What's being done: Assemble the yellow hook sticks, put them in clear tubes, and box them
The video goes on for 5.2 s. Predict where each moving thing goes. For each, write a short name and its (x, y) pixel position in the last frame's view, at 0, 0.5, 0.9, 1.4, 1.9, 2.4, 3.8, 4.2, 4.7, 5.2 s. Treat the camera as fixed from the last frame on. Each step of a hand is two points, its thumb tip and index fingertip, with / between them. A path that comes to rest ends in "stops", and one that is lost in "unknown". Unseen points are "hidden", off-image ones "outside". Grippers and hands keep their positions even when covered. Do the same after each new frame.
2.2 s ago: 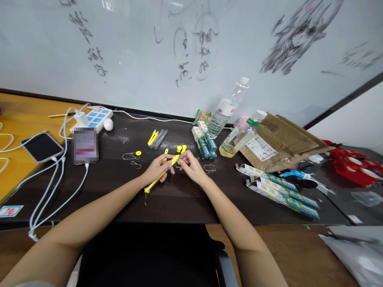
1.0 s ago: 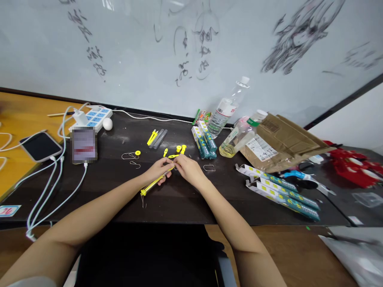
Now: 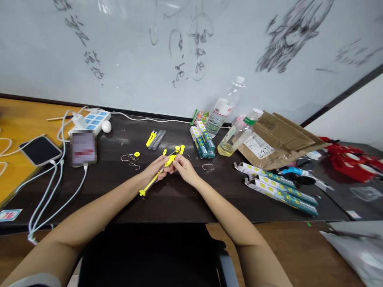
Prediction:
yellow hook stick in clear tube: (157, 175) (157, 176) (156, 176) (156, 177) (162, 175) (162, 174) (184, 158) (184, 158) (188, 155) (189, 155)
left hand: (171, 157)/(168, 162) (167, 160)/(170, 164) (167, 161)/(167, 167) (170, 158)/(170, 164) (172, 165)/(174, 162) (172, 164)/(174, 165) (175, 165)/(178, 167) (175, 166)/(178, 165) (175, 168)/(178, 162) (176, 169)/(181, 159)
right hand: (172, 161)/(176, 165) (172, 163)/(174, 166) (172, 164)/(175, 167) (177, 159)/(176, 159) (178, 164)/(174, 160) (177, 163)/(177, 160) (195, 148)/(193, 144) (184, 151)/(180, 157) (185, 150)/(186, 155) (186, 152)/(186, 155)

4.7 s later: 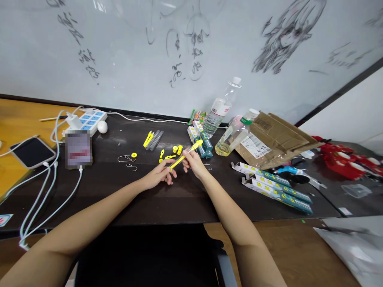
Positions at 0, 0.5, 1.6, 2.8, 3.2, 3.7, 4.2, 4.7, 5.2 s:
yellow hook stick in clear tube: (186, 155) (187, 156) (184, 155) (191, 157) (181, 159) (186, 158) (186, 158) (166, 168) (168, 167)
left hand: (173, 169)/(176, 163) (174, 170)/(179, 160) (172, 167)/(176, 158) (179, 180)/(180, 164) (173, 167)/(174, 158) (174, 168)/(178, 159) (173, 167)/(178, 161) (170, 164)/(171, 155) (171, 166)/(172, 163)
right hand: (183, 151)/(184, 155) (183, 153)/(184, 155) (195, 146)/(199, 136) (195, 145)/(192, 151) (183, 151)/(177, 156) (193, 145)/(187, 151) (193, 146)/(187, 151) (168, 168)/(168, 166) (241, 179)/(240, 171)

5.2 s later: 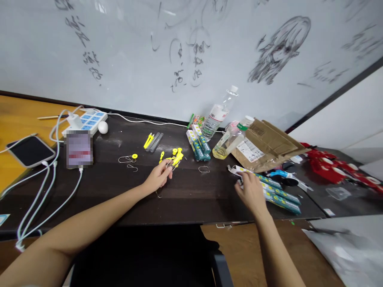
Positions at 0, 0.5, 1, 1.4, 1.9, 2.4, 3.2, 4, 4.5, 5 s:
yellow hook stick in clear tube: (169, 168) (169, 167) (171, 168) (172, 169) (175, 175) (175, 179) (171, 186) (175, 186) (190, 180) (183, 184)
long teal and white box: (269, 198) (266, 203) (204, 191) (206, 191) (211, 192) (215, 189) (217, 189) (209, 190) (224, 194) (212, 193)
left hand: (172, 167)/(173, 164) (172, 167)/(174, 165) (172, 172)/(171, 169) (174, 174)/(174, 173) (177, 180)/(176, 180) (176, 183)/(180, 179) (175, 192)/(175, 192) (176, 185)/(174, 180) (174, 174)/(174, 173) (180, 185)/(179, 183)
right hand: (238, 181)/(237, 174) (240, 192)/(245, 189) (178, 181)/(175, 170) (181, 181)/(178, 176) (186, 180)/(187, 179) (190, 186)/(191, 177) (188, 190)/(186, 183) (180, 189)/(179, 183) (197, 184)/(198, 180) (184, 188)/(184, 183)

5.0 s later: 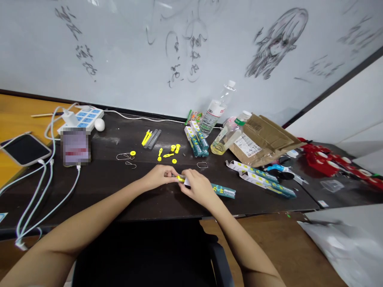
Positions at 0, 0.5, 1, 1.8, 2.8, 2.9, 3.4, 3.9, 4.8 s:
long teal and white box: (209, 187) (208, 185) (207, 186) (205, 186) (204, 186) (204, 186) (203, 186) (201, 186) (202, 189)
left hand: (178, 181)/(177, 178) (175, 179)/(175, 177) (174, 179)/(175, 177) (176, 179)/(180, 182) (176, 180)/(178, 176) (176, 180)/(177, 177) (175, 167)/(174, 168) (179, 172)/(172, 174) (178, 176)/(172, 179)
right hand: (182, 184)/(183, 179) (180, 179)/(183, 166) (179, 181)/(182, 174) (177, 183)/(180, 176) (181, 185)/(181, 178) (181, 187)/(181, 179) (181, 181)/(176, 172) (178, 181)/(178, 171) (175, 182)/(177, 174)

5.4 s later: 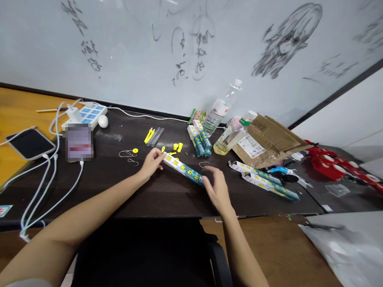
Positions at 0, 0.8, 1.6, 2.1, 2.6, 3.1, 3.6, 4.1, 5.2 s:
long teal and white box: (183, 168) (166, 165) (184, 154) (188, 150) (198, 151) (195, 150) (194, 150) (192, 151) (194, 148)
left hand: (167, 155)/(161, 157) (165, 149)/(160, 141) (178, 173)/(178, 159) (179, 173)/(175, 170) (176, 165)/(175, 161) (168, 158)/(171, 155) (170, 160)/(173, 158) (173, 162)/(175, 157) (171, 157)/(173, 164)
right hand: (204, 177)/(206, 168) (175, 193)/(178, 182) (186, 148)/(183, 152) (192, 148)/(188, 149) (195, 146)/(192, 150) (191, 149)/(188, 148) (193, 146)/(188, 148) (190, 148)/(184, 151) (206, 143)/(199, 143)

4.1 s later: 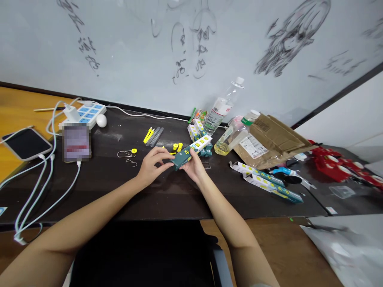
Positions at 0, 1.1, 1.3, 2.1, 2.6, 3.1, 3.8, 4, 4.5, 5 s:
long teal and white box: (191, 152) (194, 148) (195, 151) (195, 152) (186, 139) (181, 138) (198, 135) stops
left hand: (171, 163)/(174, 158) (170, 158)/(172, 165) (170, 159)/(173, 166) (179, 170)/(172, 173) (181, 171)/(173, 173) (183, 180)/(185, 167) (181, 184)/(186, 170) (181, 184)/(186, 172) (179, 182)/(184, 182) (161, 154)/(163, 154)
right hand: (190, 149)/(184, 151) (207, 143)/(200, 143) (208, 142)/(217, 138) (219, 140)/(215, 133) (175, 158)/(189, 139) (180, 154)/(184, 147) (199, 143)/(201, 141) (199, 141)/(199, 138) (171, 155)/(172, 150) (174, 156)/(174, 157)

